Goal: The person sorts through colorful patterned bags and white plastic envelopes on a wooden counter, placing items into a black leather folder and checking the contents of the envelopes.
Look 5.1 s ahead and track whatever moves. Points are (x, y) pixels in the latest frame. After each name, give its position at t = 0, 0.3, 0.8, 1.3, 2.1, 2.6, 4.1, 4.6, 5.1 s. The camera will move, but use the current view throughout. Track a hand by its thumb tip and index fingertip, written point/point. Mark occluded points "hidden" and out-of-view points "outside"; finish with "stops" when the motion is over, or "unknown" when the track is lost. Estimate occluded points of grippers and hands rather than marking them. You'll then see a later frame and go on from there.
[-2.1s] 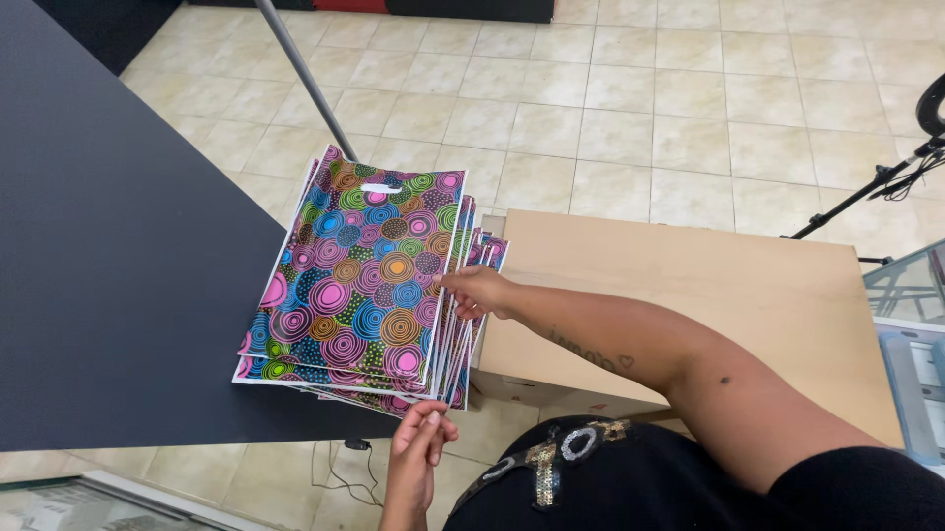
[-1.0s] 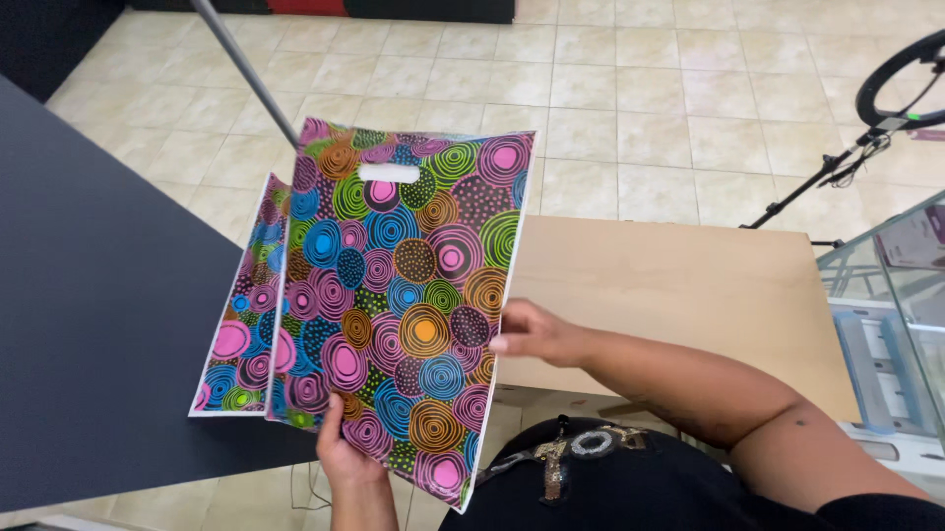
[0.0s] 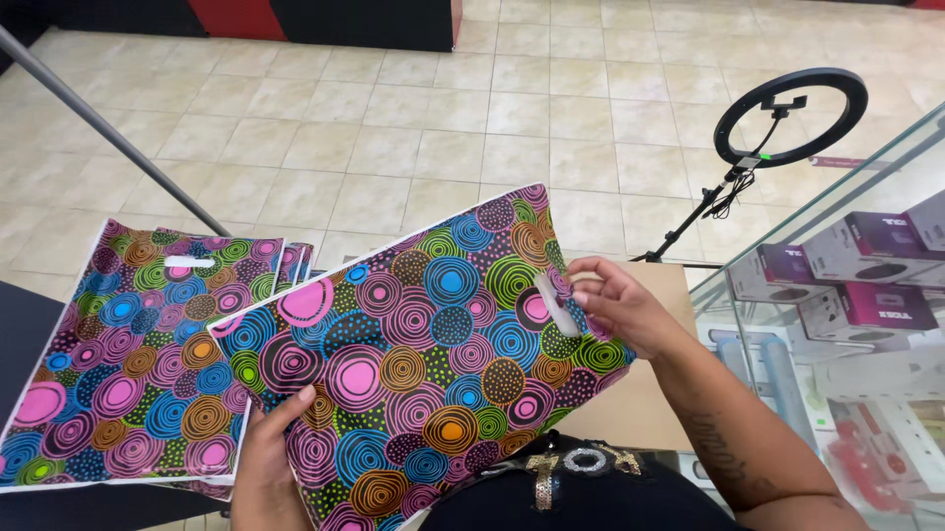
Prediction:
colorful circle-patterned plastic bag: (421, 354) (454, 372) (467, 384) (419, 331) (440, 339) (439, 339) (431, 330) stops
white Tecnocel plastic envelope with green sticker: hidden (587, 323) (674, 289) (745, 313) (700, 366) (730, 389) (640, 372) (654, 370) (639, 378)
black leather tablet case: hidden hidden (623, 272) (687, 291) (648, 348) (675, 367) hidden (634, 365) (616, 364)
left hand: (309, 389)/(297, 360) (356, 383)/(351, 368) (360, 378)/(351, 366) (369, 373)/(379, 380) (480, 400)/(459, 361) (505, 396)/(492, 347) (627, 393)/(639, 398) (614, 379)/(603, 406) (634, 415)/(611, 432)
right hand: (576, 299)/(570, 273) (562, 351)/(565, 340) (754, 265)/(717, 257) (808, 307)/(792, 289) (756, 371)/(739, 365) (771, 397)/(752, 389) (623, 377)/(621, 393) (696, 406)/(716, 409) (632, 384)/(628, 375)

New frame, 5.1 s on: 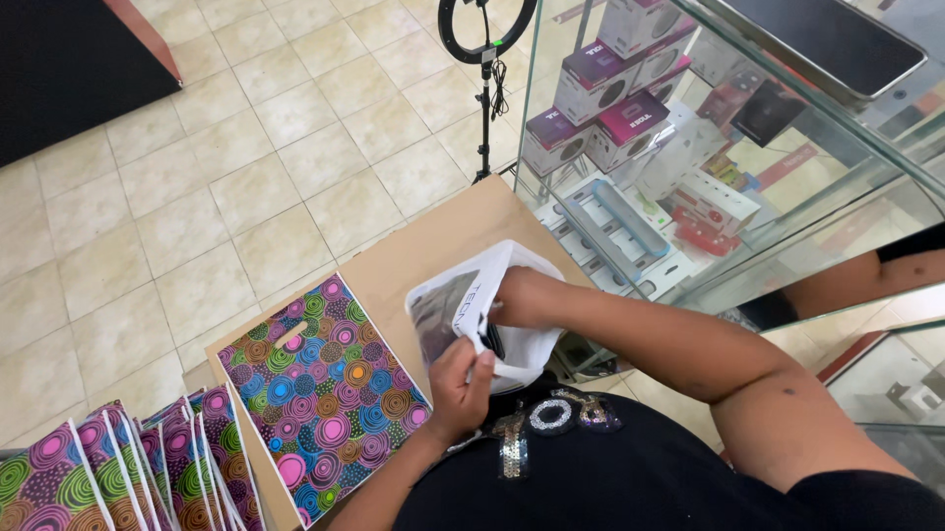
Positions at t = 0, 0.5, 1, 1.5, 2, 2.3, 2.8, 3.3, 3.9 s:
white Tecnocel plastic envelope with green sticker: (480, 314) (436, 309) (349, 331) (372, 329) (429, 306) (418, 313) stops
black leather tablet case: (455, 317) (430, 320) (490, 234) (489, 231) (489, 238) (493, 236) (487, 230) stops
left hand: (487, 353)/(482, 377) (393, 342)/(334, 318) (293, 418)/(289, 406) (406, 380)/(405, 388) (445, 383)/(442, 379) (459, 390)/(428, 360) (459, 387)/(430, 357) (459, 383)/(434, 357) (452, 385)/(427, 354)
right hand: (489, 316)/(483, 310) (495, 290)/(491, 268) (544, 239)/(541, 229) (492, 256)/(465, 296) (487, 271)/(469, 243) (478, 281)/(485, 238) (461, 266)/(485, 227) (491, 290)/(480, 253) (580, 330)/(557, 318)

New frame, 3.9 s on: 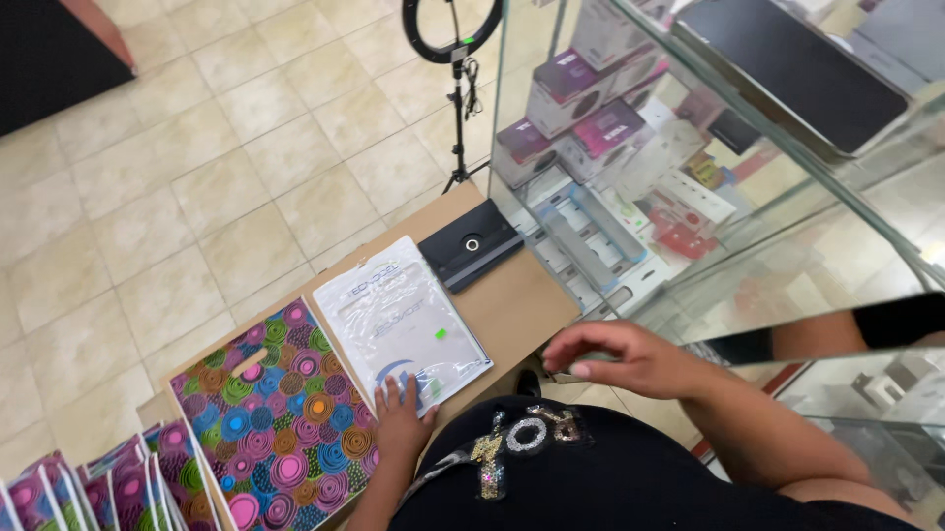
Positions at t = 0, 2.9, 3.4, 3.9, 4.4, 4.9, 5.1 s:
left hand: (437, 405)/(411, 372) (406, 451)/(379, 416) (359, 500)/(339, 468) outside outside outside outside

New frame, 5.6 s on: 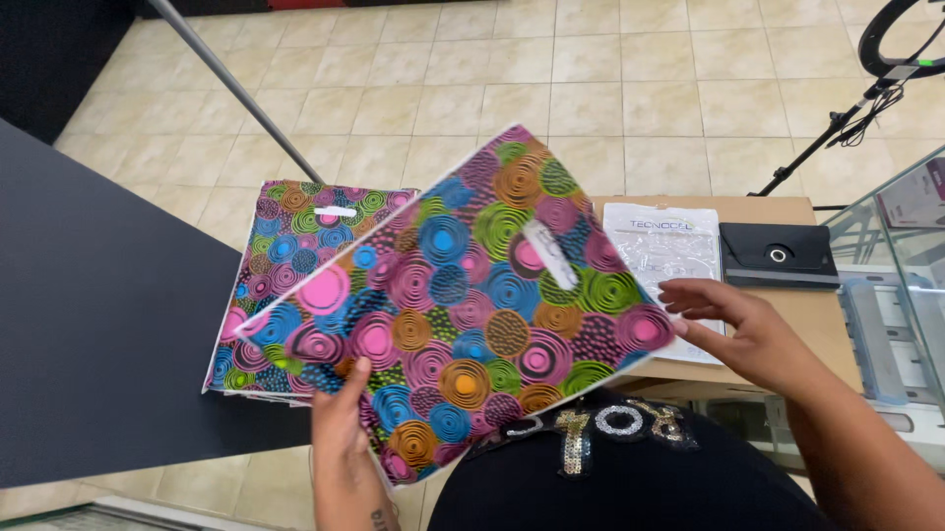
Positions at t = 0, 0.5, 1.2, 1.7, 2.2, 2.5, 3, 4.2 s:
colorful circle-patterned plastic bag: (450, 310) (505, 308) (607, 321) (545, 296) (498, 286) (506, 286) (526, 277) (529, 283)
white Tecnocel plastic envelope: hidden hidden (808, 294) (888, 318) outside (918, 340) (914, 335) (726, 243)
black leather tablet case: hidden hidden hidden hidden (872, 353) (827, 354) (842, 348) (685, 283)
left hand: (364, 362)/(345, 343) (422, 348)/(401, 324) (528, 375)/(504, 341) (501, 343)/(498, 342) (497, 328)/(501, 327) (520, 338)/(514, 341) (510, 345)/(504, 377) (559, 354)/(521, 312)
right hand: (681, 326)/(668, 292) (696, 312)/(696, 272) (786, 329)/(793, 334) unknown

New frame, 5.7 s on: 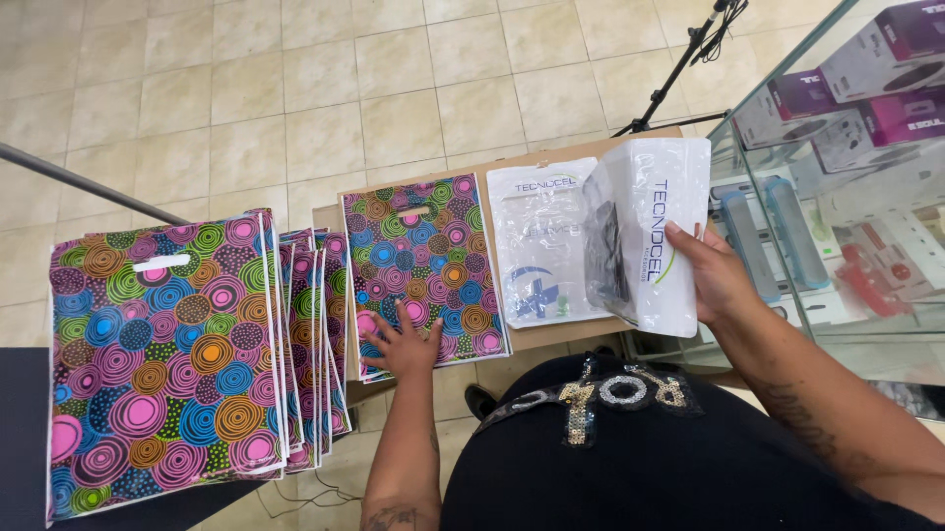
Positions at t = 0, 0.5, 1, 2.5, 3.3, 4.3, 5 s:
colorful circle-patterned plastic bag: (424, 276) (425, 276) (425, 276) (424, 273) (470, 309) stops
white Tecnocel plastic envelope: (645, 236) (645, 254) (648, 283) (650, 268) (613, 292) (569, 290) (589, 287)
black leather tablet case: (605, 254) (606, 269) (611, 290) (624, 285) hidden (553, 323) (590, 299)
left hand: (439, 319)/(396, 301) (428, 321)/(381, 311) (432, 322)/(385, 311) (393, 359)/(398, 379) (629, 368)/(589, 363) (541, 351)/(544, 372) (556, 321)/(555, 352)
right hand: (667, 223)/(662, 221) (665, 241)/(660, 243) (664, 276)/(654, 280) (681, 301)/(671, 316) (605, 346)/(616, 381) (606, 325)/(633, 331) (635, 345)/(594, 343)

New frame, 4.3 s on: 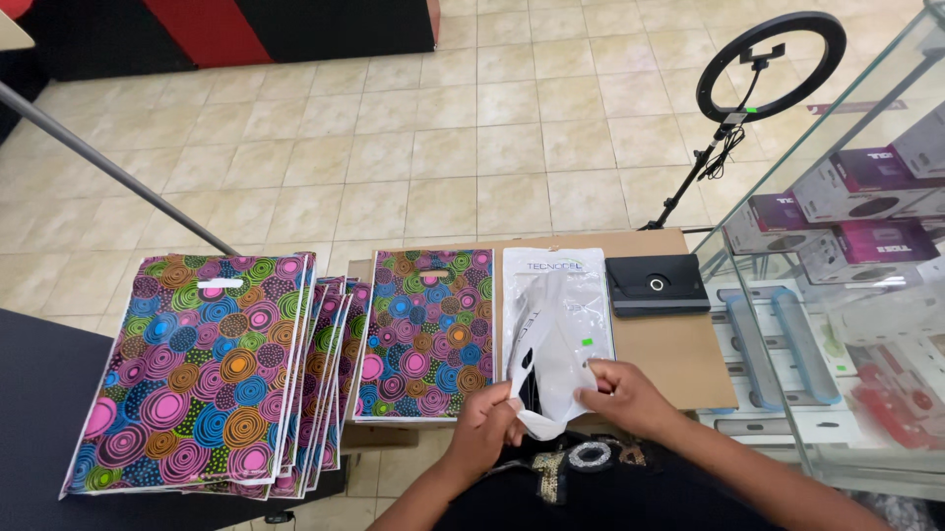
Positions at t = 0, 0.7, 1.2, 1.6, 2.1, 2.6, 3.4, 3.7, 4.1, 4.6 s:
white Tecnocel plastic envelope: (549, 354) (565, 352) (525, 370) (533, 361) (440, 307) (434, 288) (500, 343) (541, 316) (538, 288) (568, 395)
black leather tablet case: (527, 376) (558, 356) (487, 401) (497, 366) (674, 293) (681, 365) (671, 347) stops
left hand: (518, 405)/(518, 425) (532, 377)/(528, 405) (597, 390)/(576, 410) (472, 340)/(439, 310) (384, 363)/(372, 349) (400, 359)/(381, 338) (500, 386)/(484, 364) (542, 395)/(529, 372) (517, 392)/(514, 371) (459, 427)/(500, 417)
right hand: (582, 392)/(604, 400) (602, 411)/(566, 405) (504, 360)/(510, 331) (527, 344)/(525, 330) (734, 281)/(723, 272) (680, 357)/(693, 329) (639, 383)/(647, 359) (612, 353)/(596, 343) (586, 375)/(576, 353) (653, 425)/(614, 408)

